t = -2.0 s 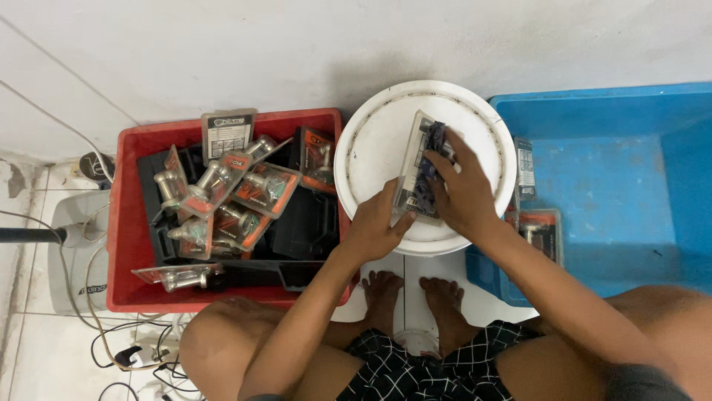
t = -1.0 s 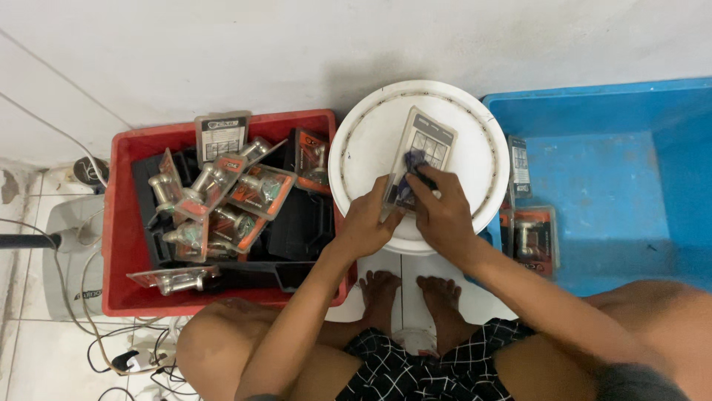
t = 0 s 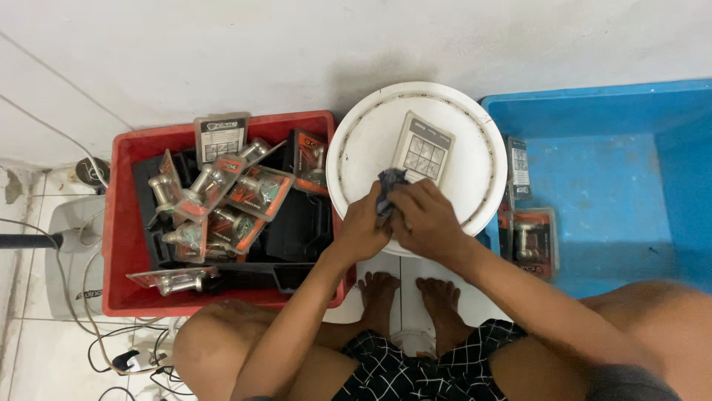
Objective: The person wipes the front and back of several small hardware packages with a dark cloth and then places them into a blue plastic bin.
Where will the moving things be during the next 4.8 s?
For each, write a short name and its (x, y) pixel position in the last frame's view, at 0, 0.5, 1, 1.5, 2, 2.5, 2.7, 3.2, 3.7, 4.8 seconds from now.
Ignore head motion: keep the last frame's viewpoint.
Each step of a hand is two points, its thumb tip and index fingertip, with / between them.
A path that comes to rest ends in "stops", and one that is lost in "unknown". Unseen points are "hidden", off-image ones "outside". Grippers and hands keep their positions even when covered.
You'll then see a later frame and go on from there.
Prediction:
dark blue patterned cloth: (388, 189) (415, 143) (430, 134) (429, 189) (439, 187) (440, 174) stops
orange hardware blister pack: (419, 163) (414, 166) (416, 169) (419, 168) (411, 164) (398, 159) (402, 167) (448, 170) (589, 199) (523, 241)
left hand: (391, 219)/(391, 192) (396, 215)/(393, 187) (399, 216)/(398, 184) (404, 215)/(400, 182) (383, 203)/(382, 178) (376, 198)/(373, 171) (386, 209)/(387, 181) (434, 253)/(446, 228) (475, 277)/(500, 257) (532, 291)/(539, 270)
right hand: (395, 207)/(385, 196) (414, 169)/(411, 153) (435, 153)/(432, 137) (429, 211)/(425, 196) (450, 186)/(442, 168) (439, 169)/(436, 149) (405, 181)/(429, 145) (471, 183)/(481, 137) (609, 197)/(612, 182) (536, 217)/(549, 202)

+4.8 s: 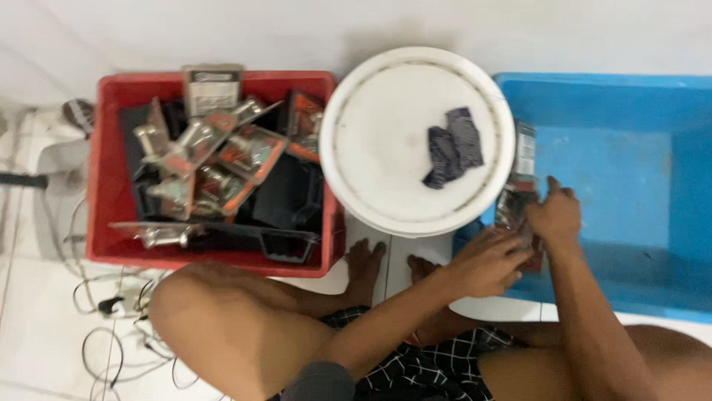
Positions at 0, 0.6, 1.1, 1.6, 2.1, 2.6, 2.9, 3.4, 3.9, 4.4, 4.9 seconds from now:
dark blue patterned cloth: (453, 148) (453, 148) (453, 148) (453, 148) (453, 148) (453, 148) (451, 136) (412, 132) (421, 137) (408, 132) (419, 128)
orange hardware blister pack: (518, 223) (491, 218) stops
orange hardware blister pack: (200, 143) (200, 143) (200, 143) (172, 164) (185, 154) (328, 150) (357, 155) (370, 163) (372, 159) stops
left hand: (523, 275)/(532, 254) (158, 270)/(157, 254) (154, 200)/(92, 177) (190, 206)/(145, 174) (185, 190)/(142, 160) (306, 169)/(300, 145) (351, 170)/(350, 151) (358, 170)/(375, 152) stops
right hand: (535, 197)/(550, 181) (302, 205)/(304, 192) (172, 199)/(185, 190) (180, 168)/(179, 169) (206, 171)/(203, 161) (361, 181)/(358, 175) (419, 171)/(430, 142) (409, 173)/(400, 151) (412, 178)/(407, 153) (392, 171)/(385, 145) (412, 171)/(405, 142)

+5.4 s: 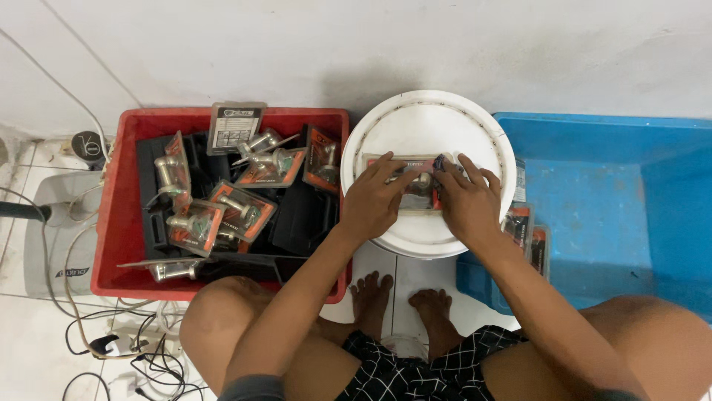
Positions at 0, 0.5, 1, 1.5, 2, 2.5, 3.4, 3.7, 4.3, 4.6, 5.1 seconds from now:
dark blue patterned cloth: (441, 167) (443, 161) (443, 159) (453, 173) (433, 194) (429, 197) (430, 197) (452, 172) (441, 181) (452, 163) (447, 168)
orange hardware blister pack: (408, 184) (408, 182) (410, 182) (418, 186) (429, 181) (428, 179) (425, 178) (426, 177) (429, 175) (431, 181) (431, 183)
left hand: (402, 188)/(421, 172) (401, 188)/(421, 172) (403, 189)/(420, 174) (401, 195)/(407, 176) (410, 211)/(418, 183) (410, 212)/(418, 181) (410, 210)/(417, 180) (412, 209)/(420, 180) (414, 208)/(418, 179) (424, 216)/(425, 194) (422, 213)/(443, 179)
right hand: (442, 190)/(439, 176) (445, 177)/(439, 170) (445, 179)/(438, 166) (454, 191)/(449, 181) (434, 208)/(429, 198) (426, 211)/(421, 204) (429, 214)/(423, 205) (452, 186)/(449, 176) (443, 203)/(435, 187) (455, 186)/(448, 170) (453, 188)/(443, 174)

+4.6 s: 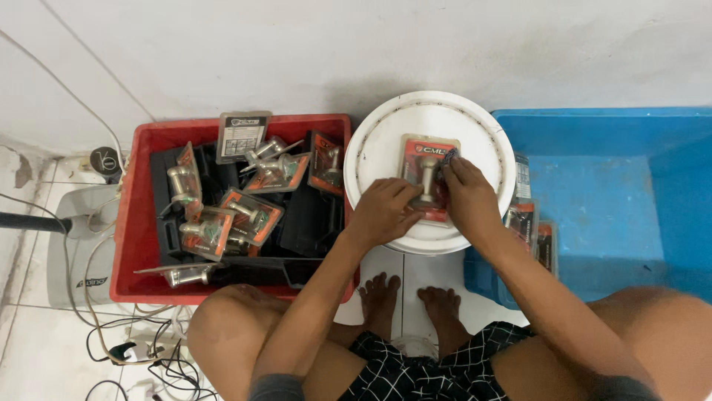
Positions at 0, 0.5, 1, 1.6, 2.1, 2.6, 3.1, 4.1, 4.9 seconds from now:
dark blue patterned cloth: (448, 162) (444, 166) (449, 208) (452, 204) (455, 185) (432, 202) (446, 175) (441, 165) (447, 192)
left hand: (423, 214)/(423, 192) (421, 210)/(439, 176) (431, 208)/(439, 179) (423, 205)/(429, 178) (430, 200)/(424, 173) (430, 188)/(408, 175) (426, 205)/(422, 177) (427, 208)/(424, 158) (428, 198)/(424, 152)
right hand: (452, 183)/(444, 168) (450, 185)/(440, 172) (449, 224)/(445, 216) (451, 217)/(447, 213) (452, 196)/(450, 192) (431, 213)/(428, 210) (450, 194)/(443, 184) (440, 173)/(446, 157) (465, 181)/(451, 183)

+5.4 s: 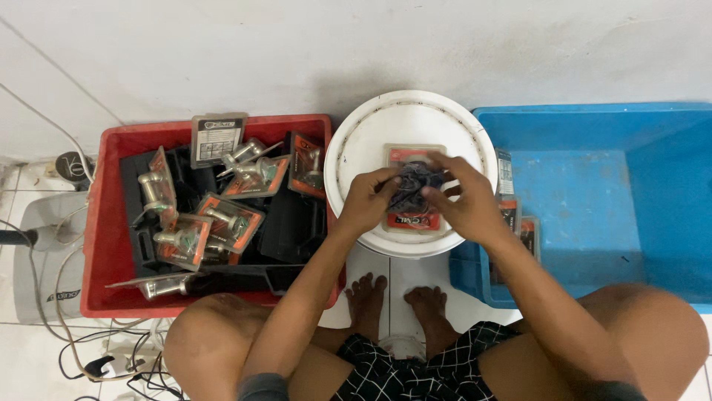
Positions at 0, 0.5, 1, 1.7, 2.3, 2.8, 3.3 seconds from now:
dark blue patterned cloth: (413, 187) (403, 166) (401, 159) (413, 187) (408, 176) (406, 166) (407, 163)
orange hardware blister pack: (415, 188) (409, 187) (405, 178) stops
left hand: (400, 179)/(410, 172) (397, 201)/(391, 155) (403, 225)/(377, 149) (387, 207)/(385, 145) (395, 221)/(386, 151) (407, 227)/(389, 154) (409, 226)/(391, 155)
right hand: (425, 189)/(431, 152) (406, 205)/(391, 181) (393, 211)/(384, 180) (399, 238)/(391, 205) (391, 227)/(388, 194) (392, 221)/(393, 187) (398, 221)/(399, 183)

